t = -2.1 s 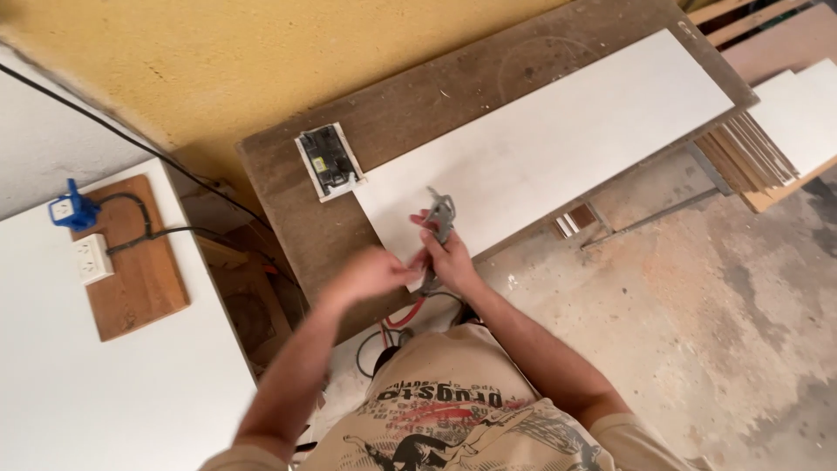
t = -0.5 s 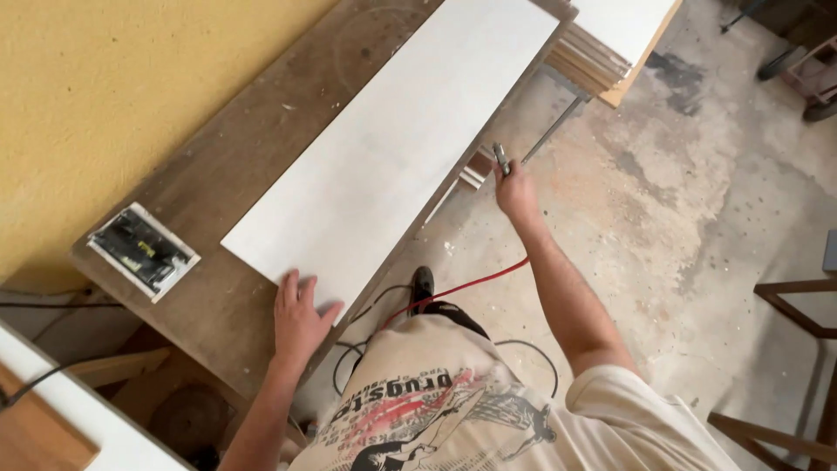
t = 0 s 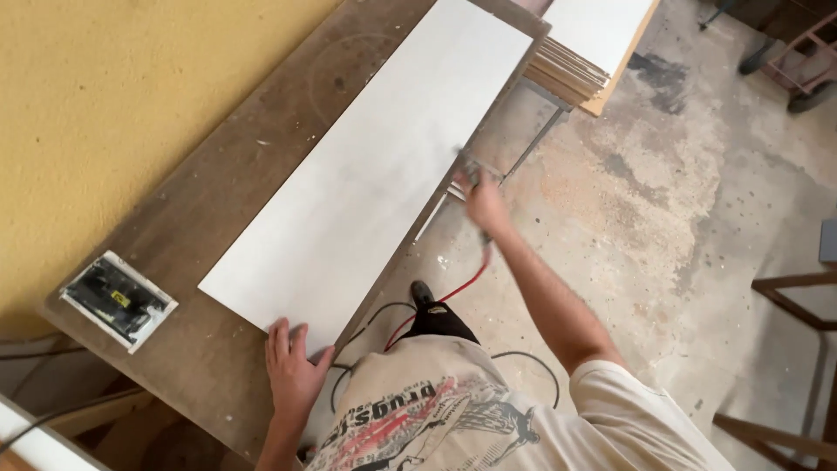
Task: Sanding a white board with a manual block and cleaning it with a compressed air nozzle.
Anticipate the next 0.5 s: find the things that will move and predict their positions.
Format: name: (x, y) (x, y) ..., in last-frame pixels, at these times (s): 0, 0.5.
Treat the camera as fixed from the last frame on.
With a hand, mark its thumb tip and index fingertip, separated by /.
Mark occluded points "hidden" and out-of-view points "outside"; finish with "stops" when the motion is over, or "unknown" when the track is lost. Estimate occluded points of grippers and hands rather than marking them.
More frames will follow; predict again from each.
grey air blow gun with red hose: (476, 183) (209, 348)
left hand: (331, 352)/(308, 330) (274, 378)/(291, 381)
right hand: (459, 180)/(461, 187) (225, 325)/(222, 317)

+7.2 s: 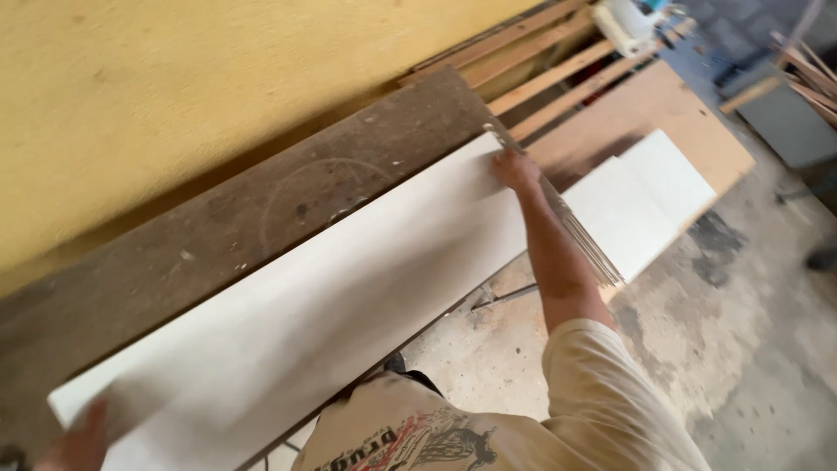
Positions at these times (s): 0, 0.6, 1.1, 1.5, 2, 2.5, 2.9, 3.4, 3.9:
long white board: (314, 321) (373, 274) (316, 301) stops
black sanding block: hidden outside outside outside (232, 323) (464, 268) (473, 240) (516, 211) (526, 213)
left hand: (101, 394)/(87, 420) (118, 456)/outside (77, 463)/(82, 468) outside (238, 331)/(227, 314) (353, 299)/(345, 256) (347, 301)/(341, 247) stops
right hand: (495, 157)/(507, 152) (557, 192)/(558, 202) (521, 202)/(524, 206) (415, 318)/(415, 311) (257, 384)/(266, 356) (452, 261)/(475, 250) (476, 225)/(491, 212) (522, 195)/(531, 188) (531, 194)/(539, 189)

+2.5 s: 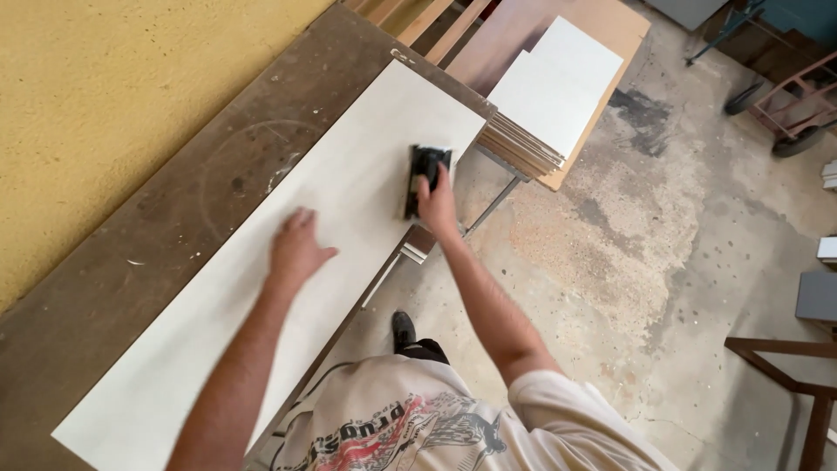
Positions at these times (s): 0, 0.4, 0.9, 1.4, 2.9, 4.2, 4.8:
black sanding block: (428, 183) (429, 161) (460, 121) (469, 121) (418, 97) (329, 176) (353, 172)
left hand: (335, 251)/(313, 214) (330, 256)/(306, 209) (332, 255)/(308, 210) (333, 255)/(308, 210) (339, 256)/(294, 209) stops
right hand: (415, 180)/(433, 165) (426, 146)/(437, 131) (459, 104)/(466, 95) (468, 102)/(474, 95) (413, 81)/(419, 76) (319, 173)/(324, 158) (338, 168)/(341, 155)

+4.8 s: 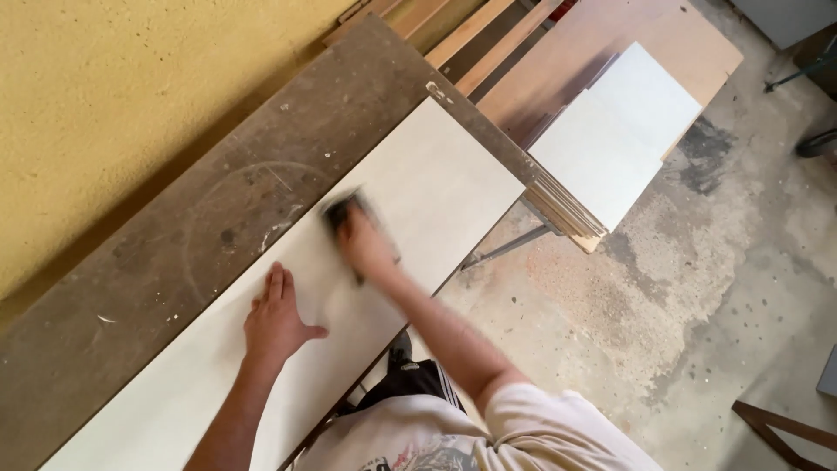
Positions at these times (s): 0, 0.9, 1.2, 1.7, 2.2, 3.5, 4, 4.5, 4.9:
black sanding block: (358, 235) (480, 173) (444, 131) (458, 145) (460, 147) (502, 196) (489, 204) (429, 257) (377, 276)
left hand: (327, 336)/(288, 274) (327, 342)/(286, 282) (332, 338)/(290, 276) (332, 340)/(292, 278) (334, 340)/(292, 278) (328, 342)/(286, 280) (285, 374)/(255, 313) (223, 441)/(197, 371) (223, 443)/(198, 375)
right hand: (343, 227)/(349, 207) (470, 160)/(474, 145) (436, 117)/(439, 102) (450, 133)/(451, 115) (455, 135)/(456, 119) (511, 175)/(519, 165) (497, 183)/(507, 174) (437, 236)/(442, 226) (378, 263)/(387, 246)

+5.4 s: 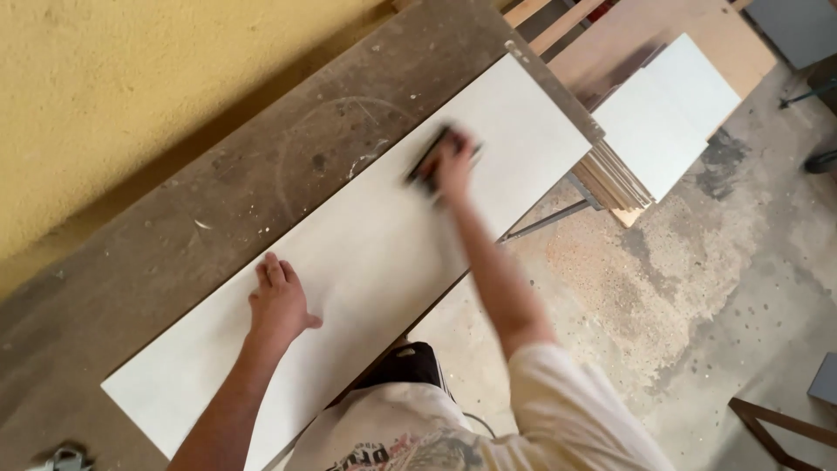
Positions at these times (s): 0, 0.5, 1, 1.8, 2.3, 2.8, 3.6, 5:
black sanding block: (442, 162) (445, 119) (451, 104) (409, 145) (466, 107) (483, 124) (366, 313) (366, 352)
left hand: (319, 326)/(282, 266) (321, 329)/(282, 266) (318, 327)/(280, 272) (316, 330)/(280, 272) (322, 330)/(287, 270) (311, 354)/(273, 298) (242, 433)/(219, 366) (238, 416)/(218, 369)
right hand: (446, 146)/(456, 133) (450, 98)/(458, 92) (457, 87)/(469, 80) (411, 131)/(418, 119) (460, 82)/(484, 69) (490, 100)/(499, 94) (360, 302)/(372, 286) (361, 335)/(376, 318)

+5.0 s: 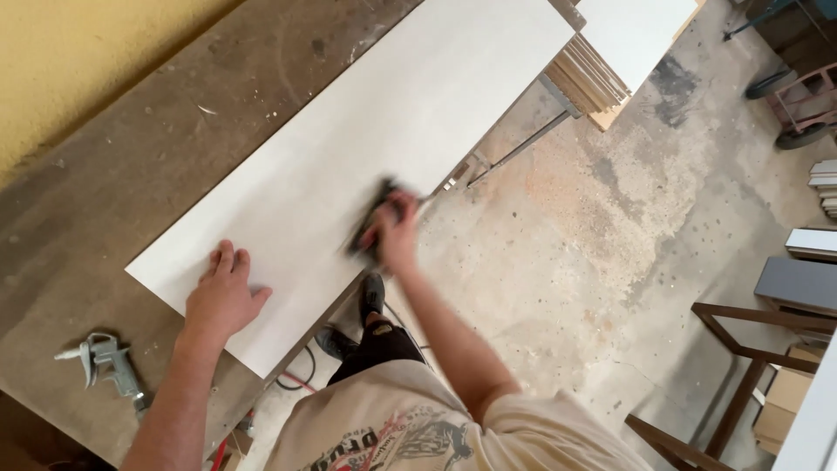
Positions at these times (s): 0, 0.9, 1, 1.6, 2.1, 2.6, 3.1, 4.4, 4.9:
black sanding block: (386, 224) (417, 100) (328, 174) (280, 158) (266, 161) (255, 175) (214, 207) (245, 192) (226, 246)
grey air blow gun with red hose: (115, 366) (115, 366) (115, 366) (115, 366) (115, 366) (115, 366) (126, 359) (133, 403) (136, 403)
left hand: (269, 292)/(241, 254) (269, 293)/(244, 259) (271, 292)/(246, 256) (274, 295)/(247, 259) (273, 294)/(249, 258) (268, 295)/(248, 263) (175, 362)/(145, 374) (169, 408)/(144, 423) (169, 409)/(148, 422)
right hand: (380, 207)/(392, 192) (422, 78)/(435, 69) (314, 163)/(333, 148) (265, 146)/(272, 134) (248, 147)/(253, 133) (238, 158)/(243, 146) (203, 187)/(212, 176) (244, 169)/(261, 157) (215, 223)/(233, 209)

